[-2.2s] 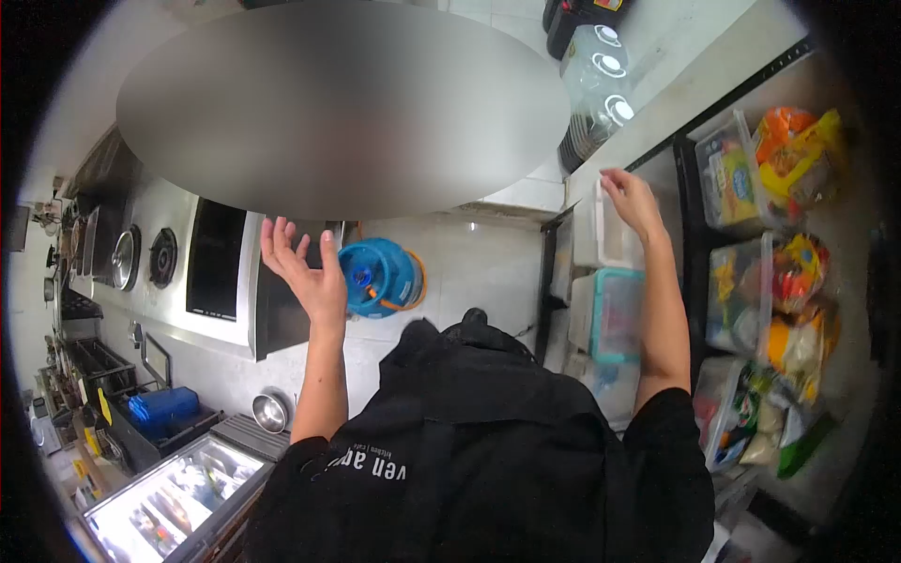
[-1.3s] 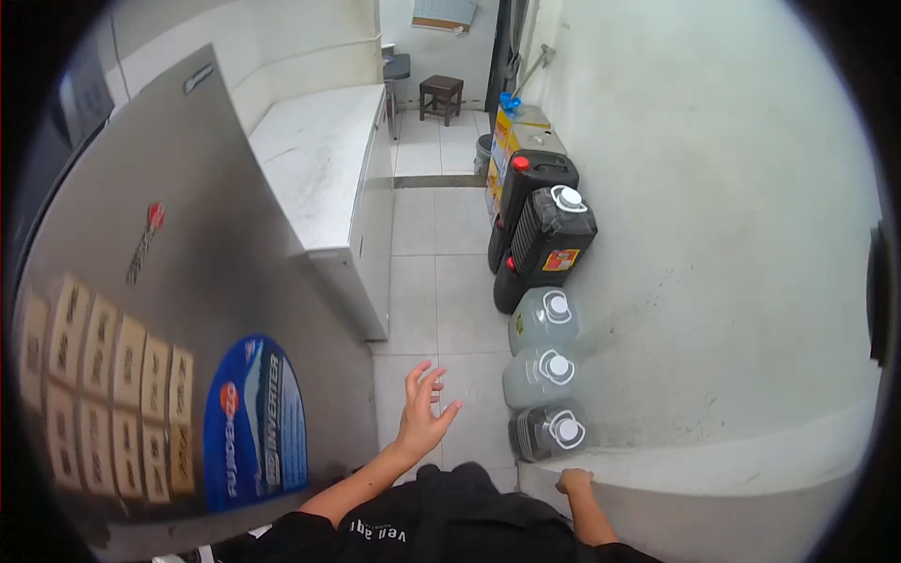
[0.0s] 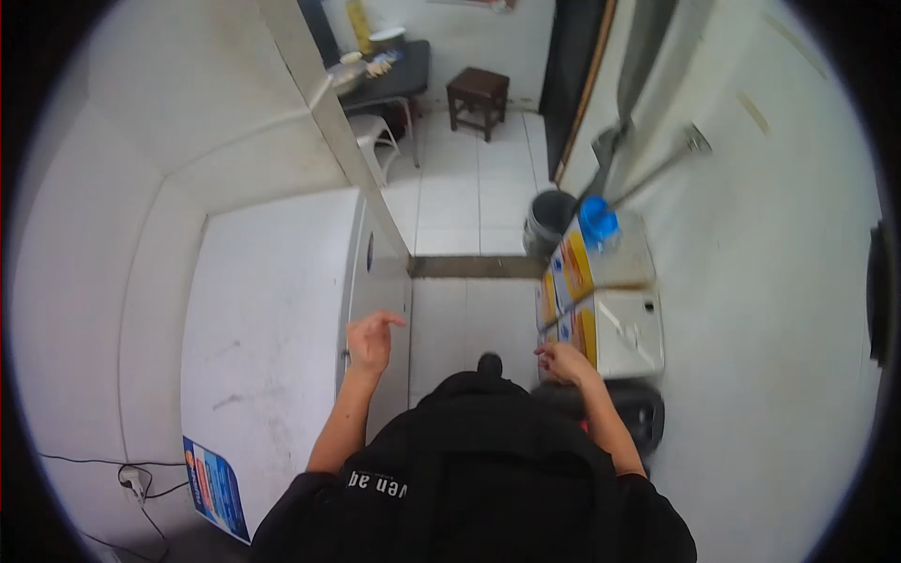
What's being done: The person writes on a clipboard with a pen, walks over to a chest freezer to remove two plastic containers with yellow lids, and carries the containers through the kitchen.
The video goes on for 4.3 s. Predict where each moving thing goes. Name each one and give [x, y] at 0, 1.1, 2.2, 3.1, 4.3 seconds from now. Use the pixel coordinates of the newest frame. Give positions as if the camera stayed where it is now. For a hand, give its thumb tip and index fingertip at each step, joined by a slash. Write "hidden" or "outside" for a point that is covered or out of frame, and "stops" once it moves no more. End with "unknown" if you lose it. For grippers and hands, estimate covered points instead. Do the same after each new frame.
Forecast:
black door: hidden [272, 11] [272, 11] [272, 11] [152, 134]
left hand: [375, 317]/[399, 326] [395, 68]/[388, 65] [273, 129]/[262, 138] [165, 162]/[167, 163] [147, 134]/[140, 138]
right hand: [544, 360]/[540, 354] [454, 53]/[453, 52] [289, 108]/[291, 110] [209, 150]/[207, 153] [185, 153]/[185, 154]

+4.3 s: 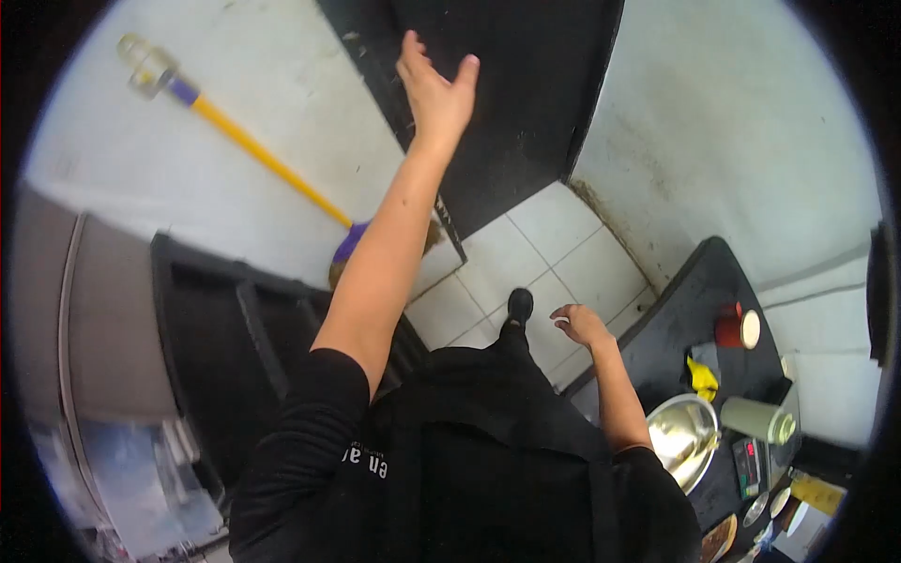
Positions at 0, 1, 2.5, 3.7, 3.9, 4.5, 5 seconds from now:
black door: [507, 91] outside hidden hidden hidden hidden hidden
left hand: [476, 62]/[411, 35] outside [276, 28]/[279, 29] [219, 54]/[216, 56] [219, 48]/[214, 49] [217, 43]/[216, 44] [227, 30]/[226, 30]
right hand: [557, 327]/[553, 319] [478, 58]/[476, 61] [324, 49]/[326, 51] [259, 40]/[259, 41] [251, 37]/[251, 38] [252, 35]/[254, 34] [255, 15]/[256, 13]

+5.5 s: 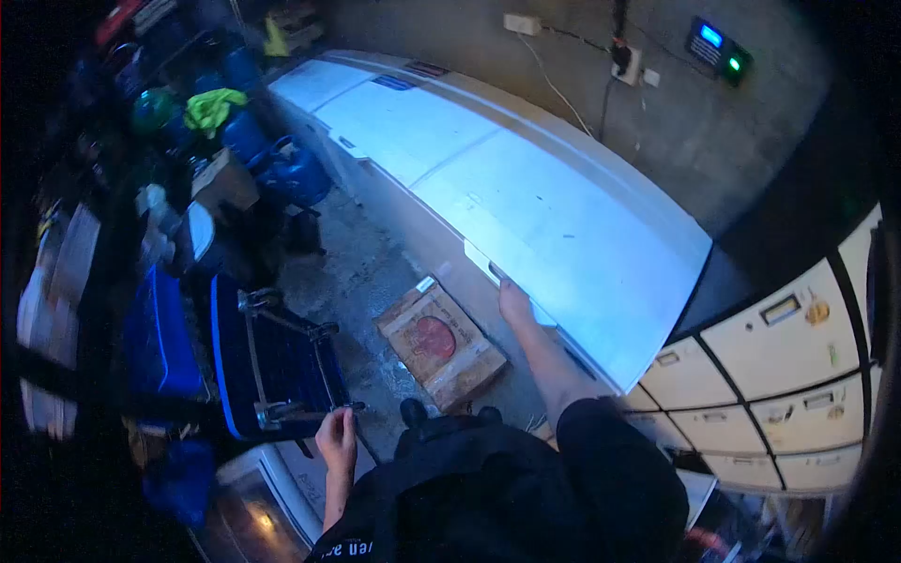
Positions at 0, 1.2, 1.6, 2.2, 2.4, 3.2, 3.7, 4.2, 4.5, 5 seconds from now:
white chest freezer lid: [577, 239] hidden [640, 124] [621, 133] stops
steel tray with a white plastic bag: hidden [545, 202] [545, 202] [545, 202] [544, 206] [538, 215] [500, 158] [441, 142] [430, 139] [434, 132]

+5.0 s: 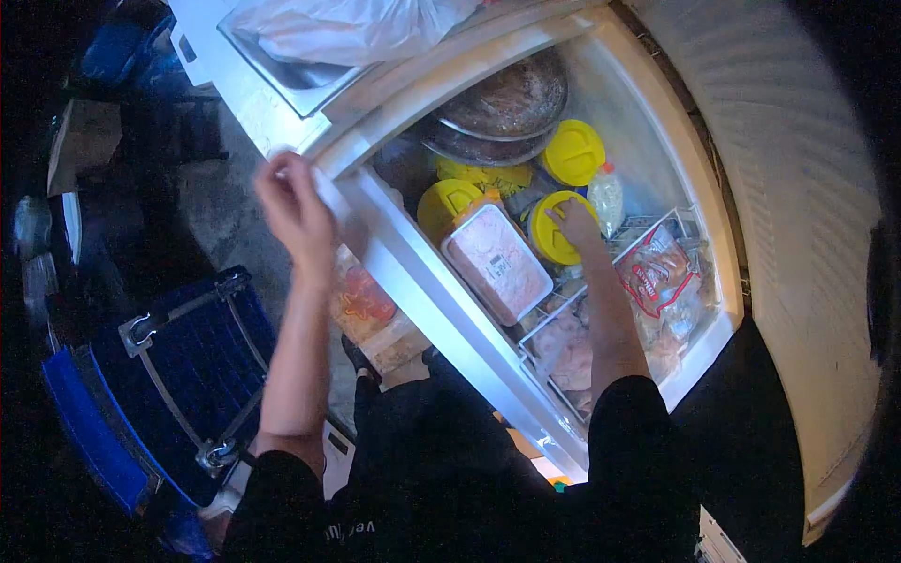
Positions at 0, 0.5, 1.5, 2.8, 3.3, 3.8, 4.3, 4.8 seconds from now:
labelled plastic container with yellow lid: [562, 228] [567, 221] [564, 272] [331, 286] [328, 295] [325, 292] stops
left hand: [300, 164]/[286, 153] [415, 229]/[398, 210] [534, 310]/[493, 235] [250, 324]/[214, 274] [244, 328]/[211, 285] [243, 328]/[210, 282] [242, 330]/[206, 283] [241, 325]/[209, 275]
right hand: [550, 209]/[562, 208] [561, 226]/[568, 217] [562, 268]/[573, 247] [589, 173]/[577, 175] [569, 170]/[574, 180] [523, 146]/[507, 140] [575, 167]/[575, 164] [576, 175]/[582, 171]

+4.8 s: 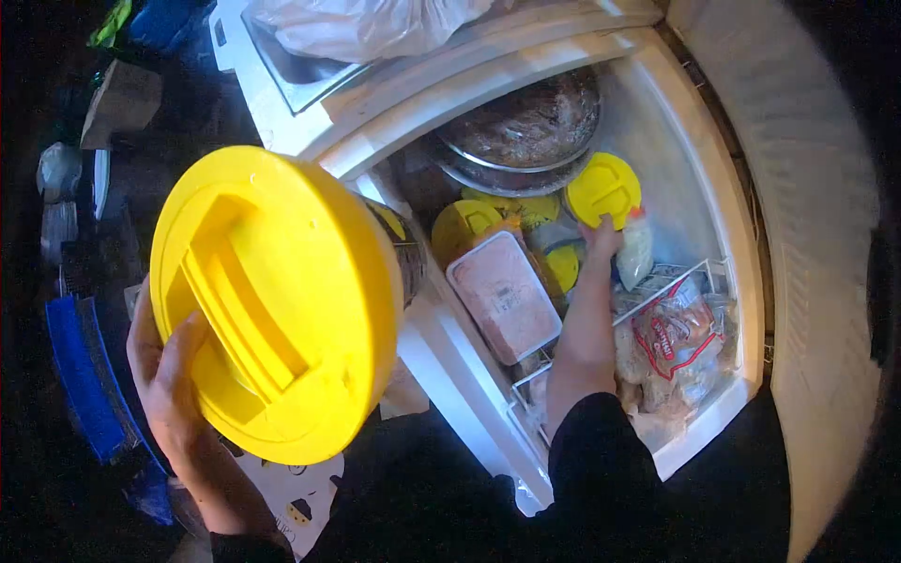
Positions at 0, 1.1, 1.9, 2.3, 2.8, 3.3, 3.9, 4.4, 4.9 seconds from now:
labelled plastic container with yellow lid: [275, 303] [255, 272] [277, 291] [390, 543] outside outside outside outside outside
plastic container with yellow lid: [602, 191] [626, 197] [729, 359] outside outside outside outside outside outside
left hand: [187, 319]/[174, 263] [168, 292]/[156, 245] [209, 310]/[200, 264] [315, 525]/[293, 508] outside outside outside outside outside
right hand: [605, 212]/[613, 208] [642, 219]/[642, 220] [749, 400]/[750, 384] outside outside outside outside outside outside

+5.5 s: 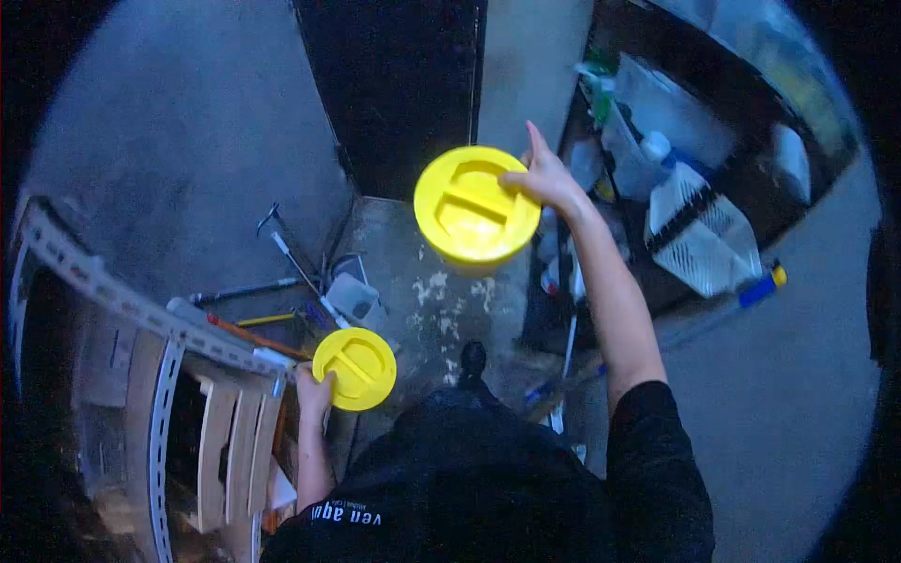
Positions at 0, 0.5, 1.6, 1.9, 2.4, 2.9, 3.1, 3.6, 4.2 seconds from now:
black door: [398, 77] [398, 77] [360, 21] [292, 61] [292, 61] [292, 61] [292, 61] hidden hidden
labelled plastic container with yellow lid: [355, 369] [344, 275] [441, 183] [462, 165] [410, 111] [404, 67] [421, 41] [482, 29] [545, 33]
plastic container with yellow lid: [477, 205] [416, 54] [488, 42] [477, 39] [420, 38] [484, 34] [493, 38] [528, 28] [577, 49]
left hand: [330, 376]/[317, 369] [327, 280]/[311, 279] [454, 161]/[442, 155] [445, 163]/[434, 165] [398, 112]/[389, 113] [392, 66]/[386, 65] [411, 40]/[407, 38] [474, 27]/[475, 25] [537, 29]/[536, 29]
right hand: [506, 180]/[530, 126] [438, 37]/[457, 24] [486, 26]/[467, 27] [489, 28]/[480, 24] [433, 27]/[434, 26] [491, 28]/[497, 26] [502, 30]/[505, 29] [535, 25]/[543, 24] [584, 47]/[590, 49]

